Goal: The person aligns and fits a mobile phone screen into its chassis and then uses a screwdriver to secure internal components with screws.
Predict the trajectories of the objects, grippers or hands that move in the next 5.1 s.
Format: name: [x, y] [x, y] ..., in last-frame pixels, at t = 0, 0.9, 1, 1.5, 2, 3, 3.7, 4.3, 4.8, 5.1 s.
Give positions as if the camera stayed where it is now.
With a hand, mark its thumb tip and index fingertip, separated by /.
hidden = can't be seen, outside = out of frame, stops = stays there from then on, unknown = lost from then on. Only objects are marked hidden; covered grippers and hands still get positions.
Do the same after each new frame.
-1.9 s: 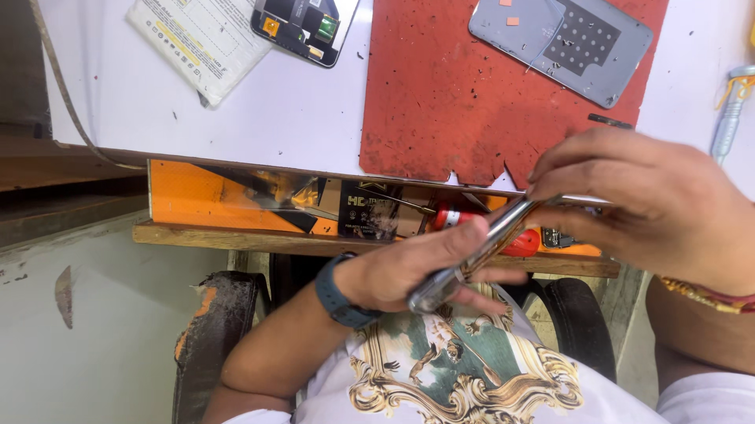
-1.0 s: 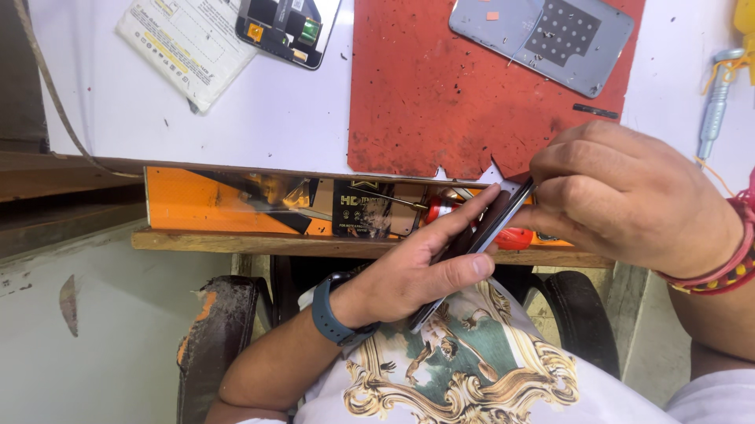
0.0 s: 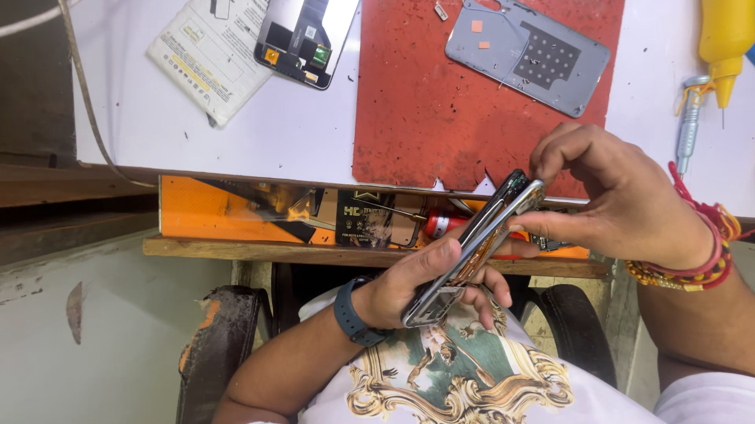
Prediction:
phone body with battery and orange flex cables: [465, 245] [464, 271] [464, 271] [462, 273] [433, 258] [480, 148] [472, 142] stops
gray phone midframe: [475, 253] [469, 276] [469, 277] [468, 275] [437, 259] [485, 148] [521, 108] [633, 76] stops
left hand: [451, 240]/[514, 224] [466, 253]/[500, 225] [465, 254]/[499, 222] [454, 241]/[500, 226] [399, 217]/[449, 174] [401, 187]/[360, 118] [407, 190]/[420, 163] [420, 182]/[417, 171] [422, 174]/[414, 172] [418, 174]/[414, 169]
right hand: [526, 227]/[545, 177] [503, 259]/[512, 216] [503, 258]/[511, 216] [502, 261]/[530, 218] [470, 271]/[494, 209] [524, 211]/[514, 112] [556, 186]/[569, 81] [565, 160]/[630, 100] [460, 178]/[477, 161] [452, 177]/[466, 170]

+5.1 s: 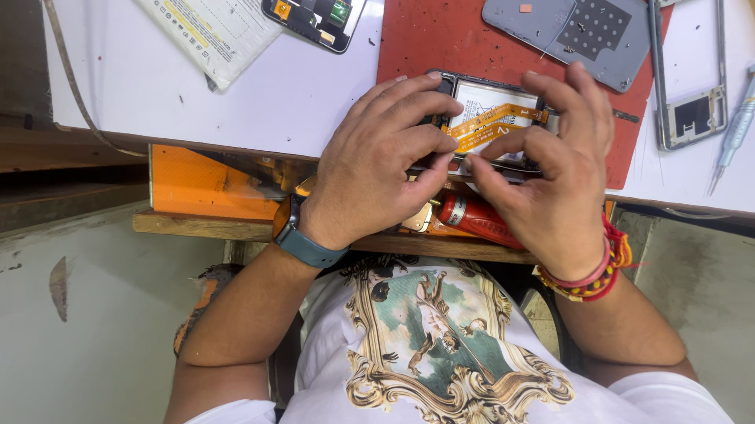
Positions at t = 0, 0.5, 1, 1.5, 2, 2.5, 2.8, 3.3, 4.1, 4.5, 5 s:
left hand: [446, 158]/[442, 152] [441, 158]/[445, 148] [443, 161]/[447, 150] [444, 158]/[449, 150] [442, 159]/[447, 152] [441, 160]/[446, 153] [430, 152]/[459, 125] [417, 146]/[458, 92] [412, 144]/[450, 89] [396, 139]/[443, 82] [392, 135]/[438, 83]
right hand: [480, 165]/[496, 158] [460, 187]/[463, 174] [460, 181]/[461, 165] [482, 185]/[489, 168] [507, 187]/[515, 173] [531, 192]/[537, 179] [603, 180]/[606, 176] [666, 165]/[734, 127] [671, 155]/[734, 116] [665, 149]/[726, 104] [657, 141]/[676, 120]

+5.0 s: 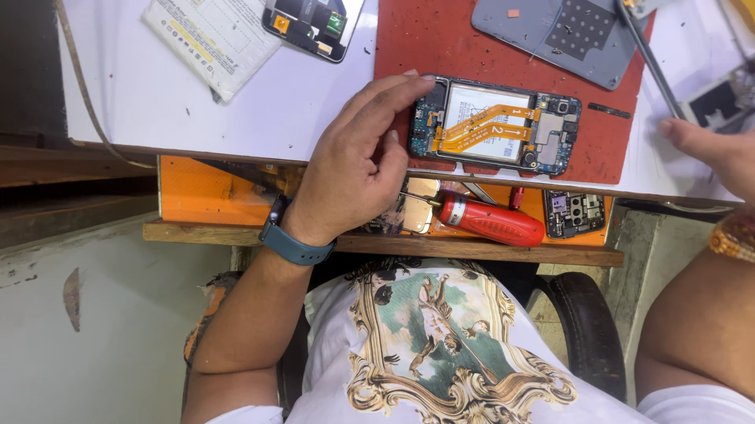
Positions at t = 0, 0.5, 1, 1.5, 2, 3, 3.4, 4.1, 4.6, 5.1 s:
phone body with battery and orange flex cables: [494, 126] [494, 126] [494, 126] [499, 130] [489, 167] [501, 269] [505, 267] [525, 249] [524, 150] [503, 137]
gray phone midframe: [690, 57] [511, 132] [497, 121] [499, 129] [492, 168] [509, 271] [527, 267] [560, 249] [547, 148] [517, 137]
left hand: [385, 136]/[424, 83] [390, 140]/[431, 89] [417, 147]/[430, 130] [440, 143]/[433, 121] [440, 165]/[443, 120] [496, 243]/[511, 228] [497, 240]/[507, 236] [481, 216]/[490, 205] [451, 172]/[458, 129] [462, 156]/[470, 126]
right hand: [658, 131]/[677, 108] [559, 188]/[568, 102] [533, 188]/[543, 84] [524, 182]/[534, 76] [499, 219]/[544, 130] [541, 234]/[534, 221] [543, 234]/[534, 226] [545, 222]/[537, 207] [575, 164]/[577, 129] [554, 153]/[562, 123]

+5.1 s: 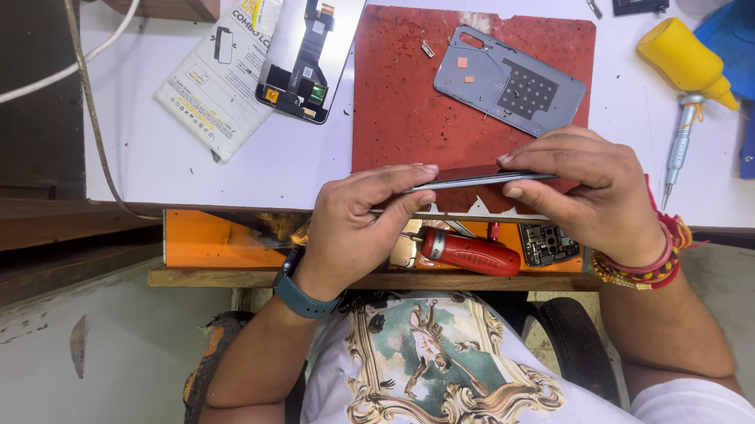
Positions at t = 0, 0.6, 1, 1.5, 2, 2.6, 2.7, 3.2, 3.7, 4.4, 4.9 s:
phone body with battery and orange flex cables: [462, 178] [476, 178] [481, 176] [491, 222] [517, 231] [518, 228] [518, 224] [505, 177] [449, 171] [470, 176] [471, 173]
gray phone midframe: [462, 183] [476, 180] [481, 179] [491, 222] [519, 243] [520, 238] [519, 232] [506, 179] [449, 173] [470, 178] [471, 175]
left hand: [426, 197]/[430, 171] [453, 190]/[452, 170] [458, 186]/[454, 173] [432, 234]/[445, 212] [470, 256]/[483, 215] [470, 255]/[488, 219] [469, 248]/[485, 215] [440, 196]/[463, 161] [413, 183]/[421, 159] [454, 188]/[449, 165] [452, 185]/[446, 166]
right hand: [509, 189]/[513, 163] [497, 182]/[505, 169] [503, 179]/[512, 165] [553, 182]/[542, 172] [552, 232]/[555, 198] [545, 231]/[553, 194] [545, 225]/[553, 189] [528, 183]/[532, 161] [500, 192]/[493, 164] [498, 186]/[496, 158] [507, 177]/[503, 163]

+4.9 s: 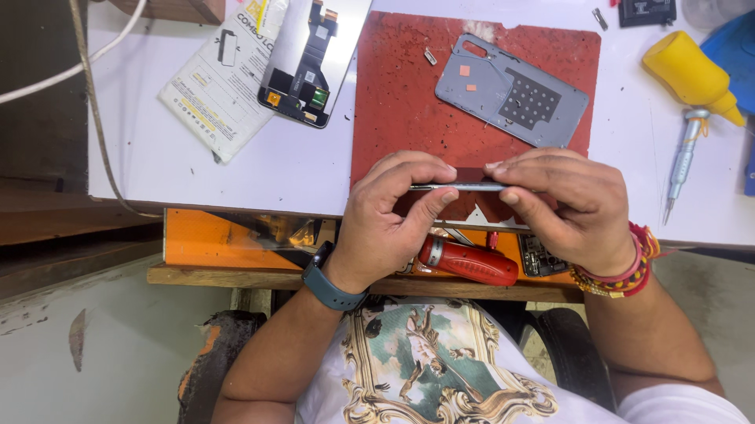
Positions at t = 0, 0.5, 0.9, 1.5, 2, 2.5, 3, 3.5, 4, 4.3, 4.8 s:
phone body with battery and orange flex cables: [474, 185] [480, 188] [493, 191] [495, 186] [490, 187] [485, 185] [485, 196] [488, 192] [485, 191] [484, 186] [485, 224]
gray phone midframe: [474, 187] [480, 191] [493, 195] [497, 198] [488, 217] [486, 162] [485, 196] [488, 192] [485, 191] [484, 184] [485, 224]
left hand: [454, 197]/[449, 178] [457, 196]/[449, 179] [491, 205]/[477, 183] [484, 207]/[473, 187] [464, 223]/[452, 182] [420, 192]/[418, 163] [453, 211]/[455, 190] [453, 205]/[456, 187] [447, 207]/[443, 169] [420, 200]/[425, 170] [457, 247]/[454, 209]
right hand: [511, 190]/[506, 176] [532, 188]/[524, 178] [508, 196]/[518, 182] [539, 203]/[533, 185] [535, 214]/[531, 199] [560, 210]/[565, 190] [519, 201]/[523, 186] [521, 197]/[531, 176] [549, 195]/[559, 180] [549, 190]/[559, 176] [534, 225]/[541, 203]

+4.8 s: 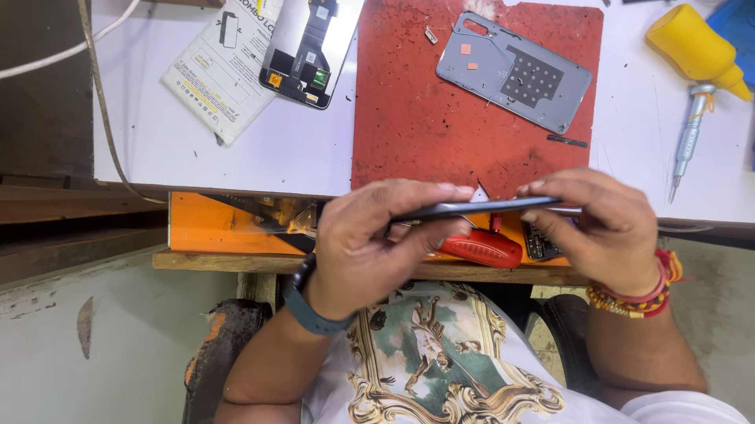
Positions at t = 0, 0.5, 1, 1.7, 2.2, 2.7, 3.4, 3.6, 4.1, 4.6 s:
phone body with battery and orange flex cables: [486, 207] [560, 213] [559, 203] [552, 213] [536, 200] [514, 179] [461, 166] stops
gray phone midframe: [486, 207] [560, 214] [559, 203] [552, 214] [536, 193] [515, 167] [461, 166] stops
left hand: [457, 228]/[453, 188] [493, 230]/[496, 194] [503, 228]/[508, 192] [499, 230]/[504, 193] [494, 221]/[499, 184] [465, 192]/[468, 156] [423, 209]/[429, 184] [419, 214]/[416, 174] [415, 216]/[412, 179] [413, 215]/[411, 179]
right hand: [537, 211]/[544, 188] [530, 208]/[542, 190] [592, 224]/[627, 173] [602, 222]/[621, 196] [568, 209]/[605, 171] [570, 182]/[590, 153] [547, 193]/[539, 188] [550, 190]/[541, 183] [566, 176]/[567, 171] [529, 253]/[528, 229]

